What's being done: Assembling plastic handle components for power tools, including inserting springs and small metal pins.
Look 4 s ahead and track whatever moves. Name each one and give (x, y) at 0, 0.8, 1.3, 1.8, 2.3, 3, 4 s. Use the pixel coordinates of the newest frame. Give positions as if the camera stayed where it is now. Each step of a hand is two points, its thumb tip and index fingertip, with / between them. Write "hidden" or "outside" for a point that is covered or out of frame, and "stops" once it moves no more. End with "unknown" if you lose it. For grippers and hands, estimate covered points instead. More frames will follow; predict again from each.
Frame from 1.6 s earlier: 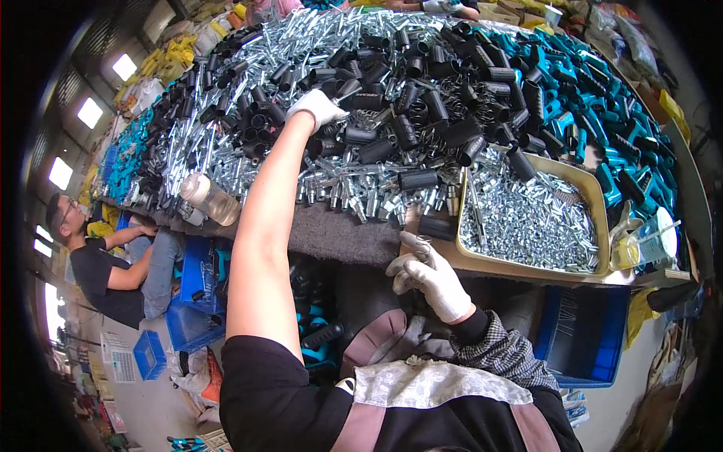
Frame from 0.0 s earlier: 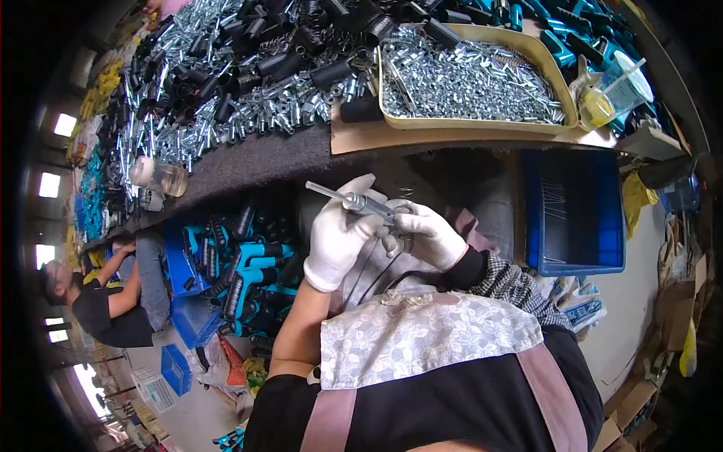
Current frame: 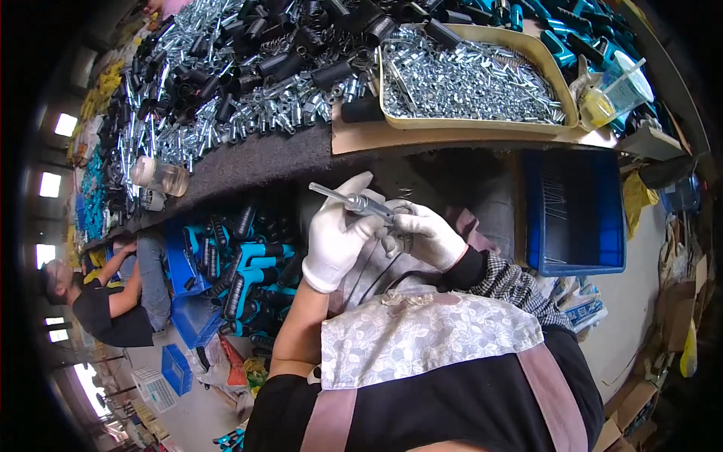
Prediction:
metal barrel assembly: (373, 208) (376, 221) (373, 220) (367, 224) (368, 220) (379, 226) (397, 240)
slim metal tube: (329, 192) (332, 218) (330, 214) hidden hidden hidden hidden
left hand: (382, 220)/(366, 177) (354, 210)/(354, 207) (349, 208)/(348, 209) (369, 226)/(359, 206) (344, 216)/(334, 192) (367, 240)/(366, 226) (399, 255)/(400, 228)
right hand: (401, 217)/(379, 214) (399, 227)/(381, 224) (398, 226)/(381, 226) (395, 229)/(378, 227) (385, 242)/(382, 222) (398, 230)/(387, 192) (423, 239)/(405, 223)

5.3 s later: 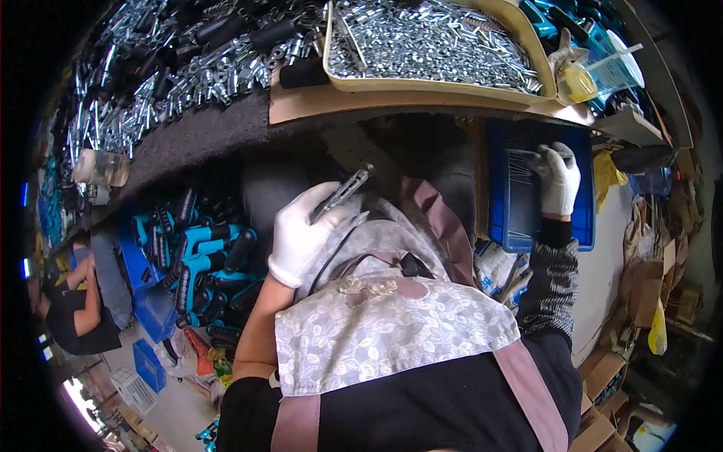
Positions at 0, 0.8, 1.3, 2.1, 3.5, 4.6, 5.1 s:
metal barrel assembly: (341, 193) (288, 185) (304, 213) (331, 223) (330, 209) (324, 178) (325, 238)
long firing pin with cylindrical head: (524, 154) (342, 207) (411, 161) (390, 198) hidden hidden hidden
teal plastic handle housing: hidden hidden hidden hidden hidden outside (375, 220)
left hand: (343, 212)/(338, 191) (287, 206)/(279, 186) (306, 232)/(297, 207) (329, 240)/(324, 215) (327, 225)/(322, 205) (316, 202)/(310, 180) (356, 247)/(343, 209)
right hand: (550, 149)/(549, 145) (347, 219)/(342, 201) (433, 166)/(429, 157) (385, 214)/(378, 198) (401, 176)/(389, 158) (461, 7)/outside (395, 232)/(384, 200)

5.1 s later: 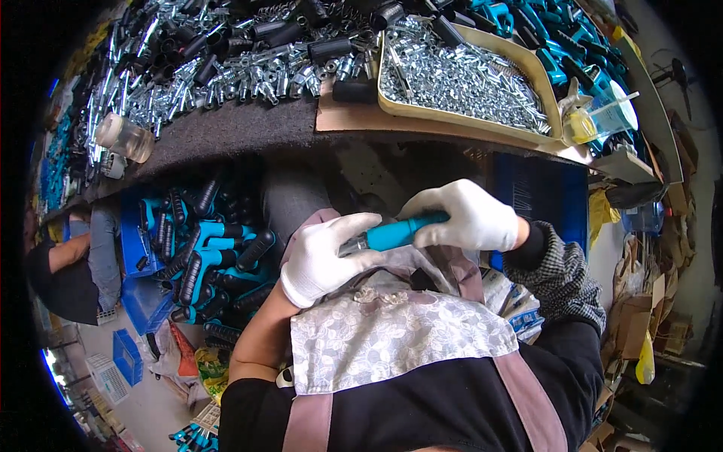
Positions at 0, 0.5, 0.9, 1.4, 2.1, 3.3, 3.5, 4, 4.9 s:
teal plastic handle housing: (401, 232) (376, 258) (398, 234) (386, 226) (379, 218) (387, 218) (400, 232) stops
left hand: (381, 255)/(374, 219) (389, 274)/(393, 234) (393, 258)/(395, 219) (382, 249)/(380, 211) (378, 236)/(376, 208) (367, 240)/(370, 208) (388, 252)/(385, 220) (396, 256)/(393, 223) (395, 250)/(387, 200)
right hand: (419, 243)/(408, 216) (386, 260)/(372, 226) (484, 64)/(490, 62) (484, 76)/(489, 74) (396, 205)/(390, 196) (402, 170)/(403, 147) (461, 88)/(468, 69) (471, 77)/(478, 66) (417, 195)/(417, 193)

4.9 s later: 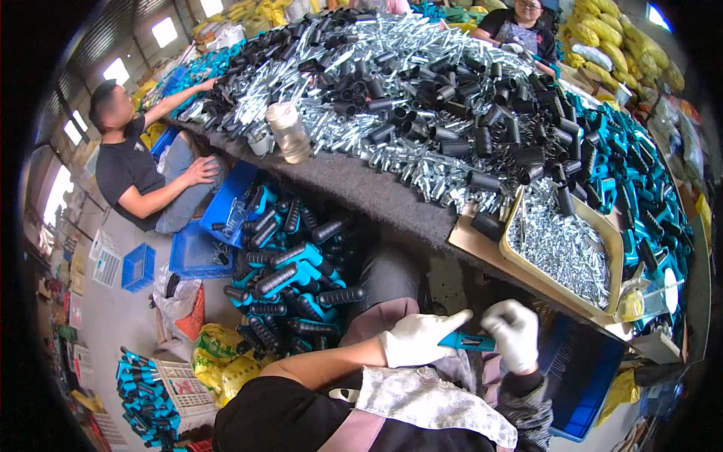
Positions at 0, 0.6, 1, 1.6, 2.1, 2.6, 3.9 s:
teal plastic handle housing: (467, 341) (455, 344) (457, 355) (451, 343) (452, 352) (451, 342) (460, 293)
left hand: (452, 354)/(468, 315) (447, 356)/(467, 315) (443, 361)/(464, 325) (443, 353)/(472, 314) (441, 360)/(475, 323) (447, 354)/(469, 313) (450, 306)/(456, 288)
right hand: (492, 321)/(493, 319) (459, 335)/(463, 333) (462, 347)/(463, 344) (463, 342)/(467, 334) (461, 347)/(465, 340) (467, 357)/(468, 334) (476, 306)/(473, 303)

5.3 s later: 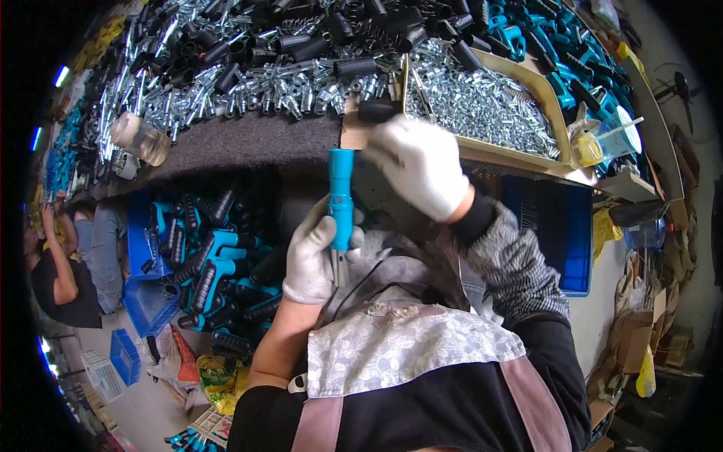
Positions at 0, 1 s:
metal barrel assembly: (340, 267) (367, 286)
teal plastic handle housing: (340, 199) (392, 225)
black plastic sleeve: (380, 111) (415, 158)
left hand: (327, 219)/(345, 197) (379, 238)/(388, 219)
right hand: (370, 158)/(376, 144) (444, 155)/(413, 119)

